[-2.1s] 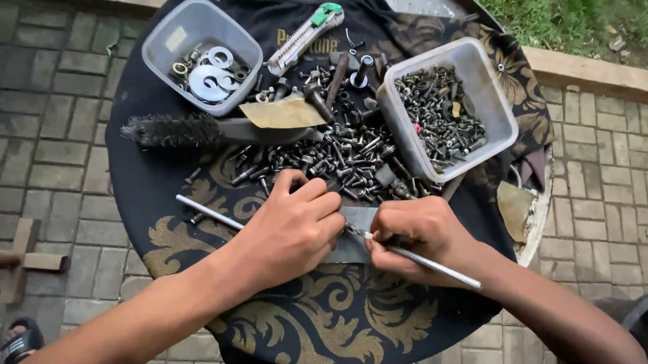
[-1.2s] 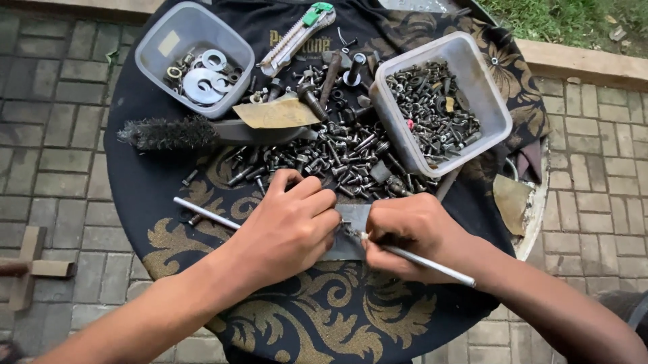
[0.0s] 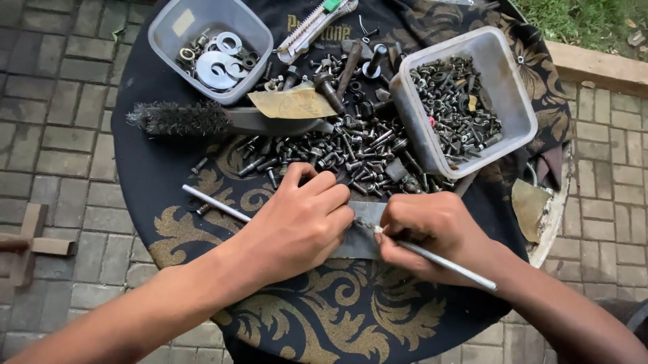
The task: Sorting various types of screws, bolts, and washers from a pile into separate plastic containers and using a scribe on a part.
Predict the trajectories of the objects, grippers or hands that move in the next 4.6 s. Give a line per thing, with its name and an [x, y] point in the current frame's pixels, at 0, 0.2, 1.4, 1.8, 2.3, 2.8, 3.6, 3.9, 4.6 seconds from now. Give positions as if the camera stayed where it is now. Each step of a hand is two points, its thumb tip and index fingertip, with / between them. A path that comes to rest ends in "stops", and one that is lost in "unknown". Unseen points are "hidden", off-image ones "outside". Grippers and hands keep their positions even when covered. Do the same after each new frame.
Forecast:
thin white-handled brush (scribe): [429, 255] [432, 253] [430, 252] [428, 262] [433, 250] [432, 266] [600, 176] [523, 143] [522, 140]
left hand: [342, 223]/[334, 224] [344, 228]/[335, 223] [343, 227]/[335, 223] [345, 226]/[336, 224] [345, 228]/[338, 223] [347, 228]/[338, 221] [427, 163]/[452, 115] [413, 166]/[451, 135] [417, 167]/[456, 127]
right hand: [382, 232]/[403, 247] [378, 229]/[403, 239] [376, 233]/[405, 241] [376, 249]/[405, 252] [378, 231]/[403, 241] [384, 250]/[411, 251] [583, 140]/[524, 132] [497, 136]/[490, 126] [470, 135]/[484, 124]

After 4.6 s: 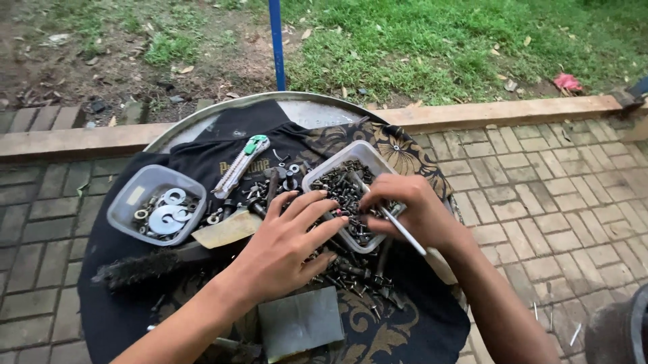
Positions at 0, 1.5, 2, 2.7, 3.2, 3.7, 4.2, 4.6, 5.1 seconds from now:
thin white-handled brush (scribe): [391, 217] [343, 324] [362, 319] [361, 334] [371, 342] [360, 341] [360, 342] [360, 343] [360, 331]
thin white-handled paintbrush: [219, 342] [213, 328] [180, 314] stops
grey folded sandpaper sheet: [301, 323] [295, 327] [305, 327] [304, 329] [313, 326] stops
left hand: [332, 254]/[346, 220] [226, 341]/[249, 319] [290, 289]/[287, 294] [291, 298]/[288, 303] [298, 321]/[295, 320] [294, 322]/[296, 316] [296, 320]/[299, 311] [296, 326]/[299, 304] [295, 328]/[296, 300]
right hand: [357, 223]/[363, 213] [306, 336]/[312, 311] [325, 307]/[331, 304] [324, 334]/[336, 327] [332, 328]/[346, 329] [320, 334]/[341, 332] [318, 331]/[341, 331] [316, 338]/[337, 334] [318, 333]/[339, 328]

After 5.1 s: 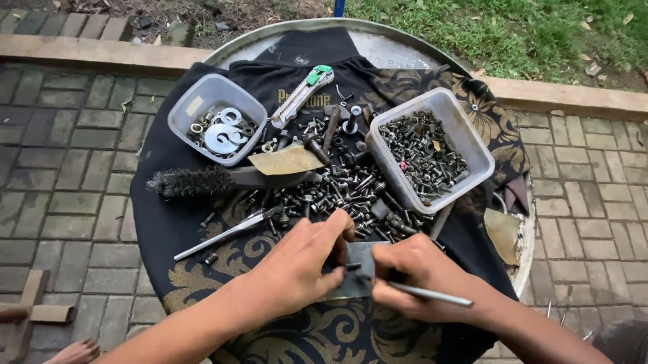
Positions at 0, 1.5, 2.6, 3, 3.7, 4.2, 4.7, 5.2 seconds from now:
thin white-handled brush (scribe): [415, 290] [410, 310] [413, 312] [423, 313] [410, 320] [418, 289] [416, 290] [422, 307]
left hand: [339, 273]/[346, 245] [340, 259]/[354, 260] [343, 262]/[359, 255] [333, 263]/[354, 262] [342, 275]/[356, 256] [343, 270]/[350, 259] [343, 267]/[337, 265] [340, 257]/[336, 265]
right hand: [368, 282]/[392, 282] [364, 294]/[387, 294] [375, 288]/[394, 292] [369, 285]/[391, 289] [370, 297]/[397, 297] [375, 280]/[388, 279] [373, 273]/[391, 282] [376, 286]/[400, 293]

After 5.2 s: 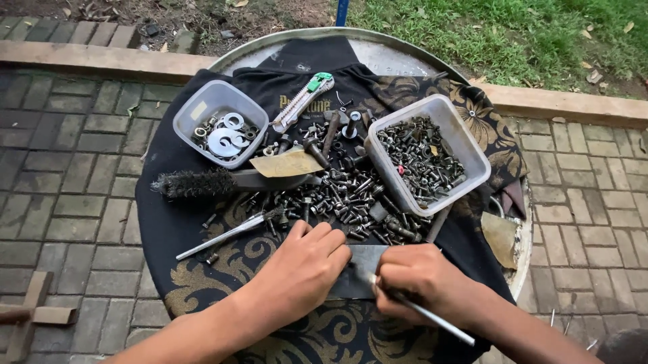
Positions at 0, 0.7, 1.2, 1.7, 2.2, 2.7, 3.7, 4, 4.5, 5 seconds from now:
left hand: [338, 259]/[334, 266] [330, 254]/[333, 266] [332, 257]/[333, 269] [331, 257]/[334, 269] [334, 259]/[333, 271] [321, 260]/[332, 272] [345, 269]/[336, 263] stops
right hand: [373, 286]/[396, 293] [370, 295]/[392, 301] [373, 282]/[400, 287] [374, 281]/[401, 287] [367, 298]/[391, 300] [371, 288]/[394, 296] [375, 286]/[389, 292] [378, 290]/[389, 298] [367, 282]/[384, 289] [370, 291]/[388, 297]

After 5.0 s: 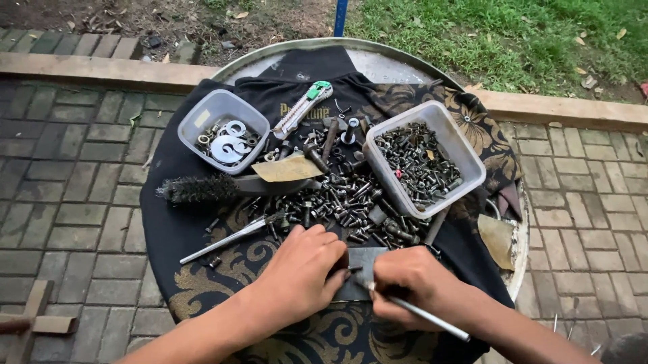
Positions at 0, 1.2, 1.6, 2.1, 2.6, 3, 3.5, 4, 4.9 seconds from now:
right hand: [370, 292]/[387, 297] [379, 287]/[387, 292] [388, 286]/[396, 292] [375, 284]/[393, 290] [375, 296]/[393, 298] [393, 296]/[400, 300] [367, 298]/[387, 300] [382, 298]/[401, 295] [375, 303]/[401, 291]

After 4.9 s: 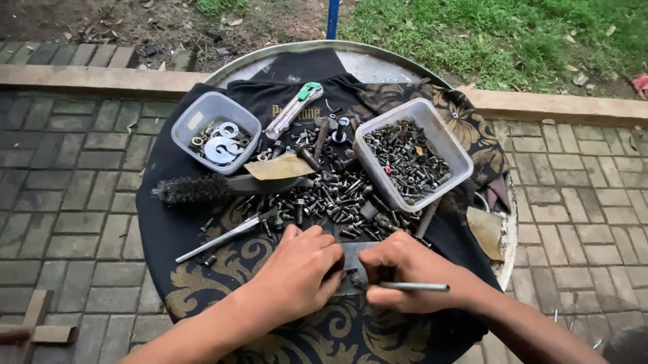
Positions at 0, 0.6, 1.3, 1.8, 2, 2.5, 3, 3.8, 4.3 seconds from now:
thin white-handled brush (scribe): [401, 285] [402, 284] [407, 282] [407, 285] [405, 288] [409, 292] [407, 287] [404, 282] [393, 274]
small dark bolt: [349, 271] [348, 274] [348, 273] [350, 270] [348, 271] [348, 270] [349, 270] [345, 262] [333, 247]
left hand: [341, 274]/[330, 268] [343, 275]/[331, 265] [343, 276]/[333, 266] [343, 273]/[330, 268] [342, 273]/[329, 269] [345, 272]/[335, 266] [343, 270]/[332, 268] [338, 262]/[327, 260] [329, 251]/[317, 248]
right hand: [367, 294]/[391, 282] [376, 293]/[394, 283] [372, 283]/[384, 282] [376, 289]/[390, 287] [374, 290]/[389, 288] [361, 285]/[389, 281] [372, 288]/[393, 283] [365, 263]/[382, 265] [358, 286]/[359, 248]

